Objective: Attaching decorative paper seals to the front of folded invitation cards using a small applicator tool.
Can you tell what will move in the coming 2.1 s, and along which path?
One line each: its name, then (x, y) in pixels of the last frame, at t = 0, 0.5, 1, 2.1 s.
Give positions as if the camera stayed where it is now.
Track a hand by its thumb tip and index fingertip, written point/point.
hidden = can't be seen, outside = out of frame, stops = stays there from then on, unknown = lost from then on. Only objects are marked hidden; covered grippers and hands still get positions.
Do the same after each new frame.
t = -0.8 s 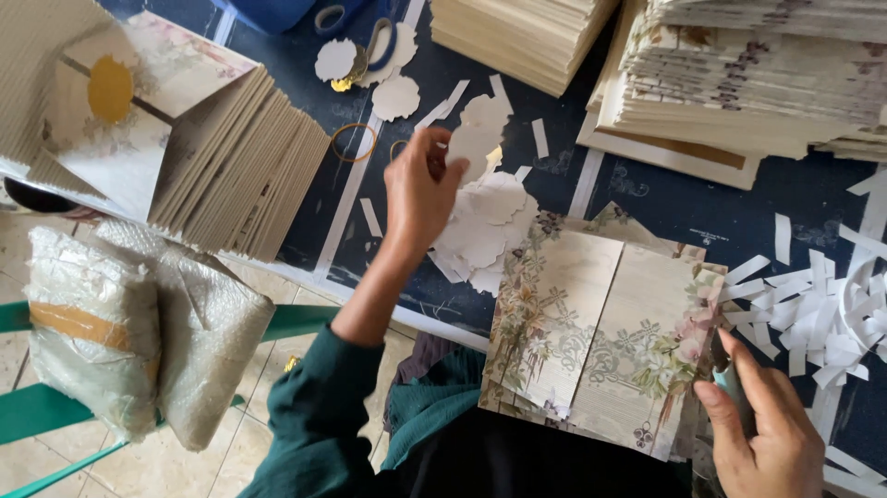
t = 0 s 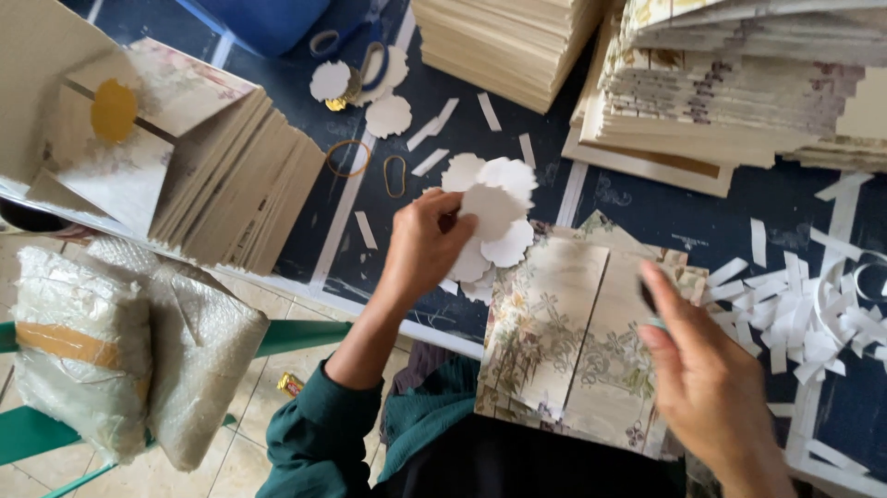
craft knife with light blue handle: (653, 310) (654, 224) (639, 163) (763, 294)
white scalloped paper seal: (489, 210) (550, 271) (518, 254) (608, 305)
white scalloped paper seal: (507, 181) (573, 222) (558, 184) (511, 216)
left hand: (470, 216)/(475, 203) (515, 289)/(520, 289) (504, 282)/(511, 283) (593, 331)/(606, 310)
right hand: (649, 331)/(652, 271) (592, 225)/(601, 244) (587, 192)/(632, 174) (755, 304)/(771, 261)

